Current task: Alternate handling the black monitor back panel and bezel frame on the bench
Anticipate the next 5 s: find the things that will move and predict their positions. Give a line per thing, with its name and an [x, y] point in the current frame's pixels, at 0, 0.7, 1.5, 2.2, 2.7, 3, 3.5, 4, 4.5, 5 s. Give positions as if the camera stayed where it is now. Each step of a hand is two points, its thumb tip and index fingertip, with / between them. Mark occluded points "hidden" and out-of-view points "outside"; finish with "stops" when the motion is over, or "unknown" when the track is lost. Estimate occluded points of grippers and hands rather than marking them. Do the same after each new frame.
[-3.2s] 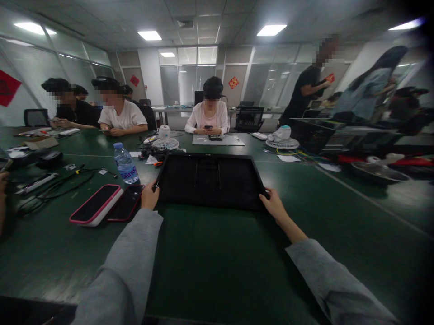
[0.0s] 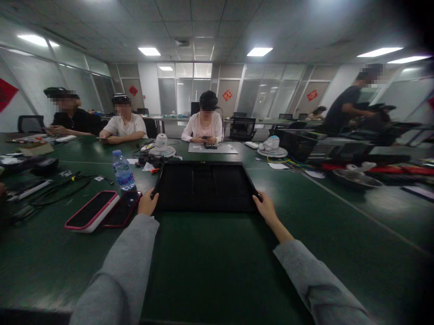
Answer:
right hand: [253, 195]/[254, 190] [254, 197]/[254, 191] [252, 197]/[252, 191] [252, 196]/[252, 191] [251, 196]/[252, 191] [251, 195]/[251, 191] [251, 196]/[252, 191] [246, 198]/[248, 191] [241, 195]/[247, 188] [242, 195]/[246, 186]

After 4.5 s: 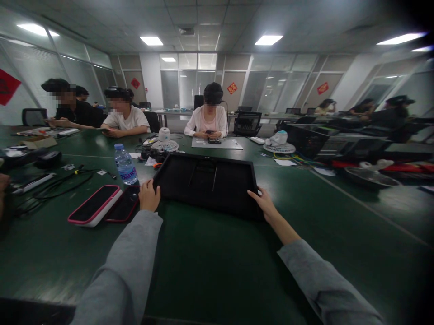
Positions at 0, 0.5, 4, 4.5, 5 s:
black monitor back panel: [206, 184] [206, 184] [332, 193] stops
black monitor bezel frame: [203, 208] [202, 208] [220, 207] [212, 201] [211, 204]
left hand: [158, 186]/[153, 179] [158, 187]/[153, 180] [164, 181]/[164, 180] [163, 182]/[162, 183] [162, 189]/[162, 192]
right hand: [248, 192]/[253, 185] [248, 191]/[253, 182] [289, 186]/[300, 176] [262, 194]/[263, 187] [262, 195]/[259, 191]

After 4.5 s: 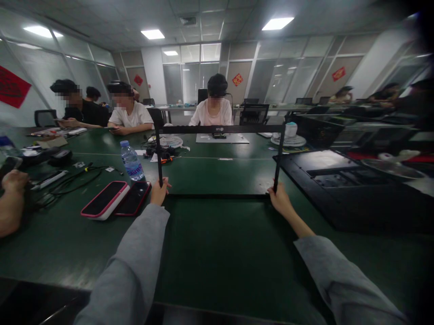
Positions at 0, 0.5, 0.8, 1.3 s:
left hand: [168, 178]/[167, 179] [167, 185]/[168, 187] stops

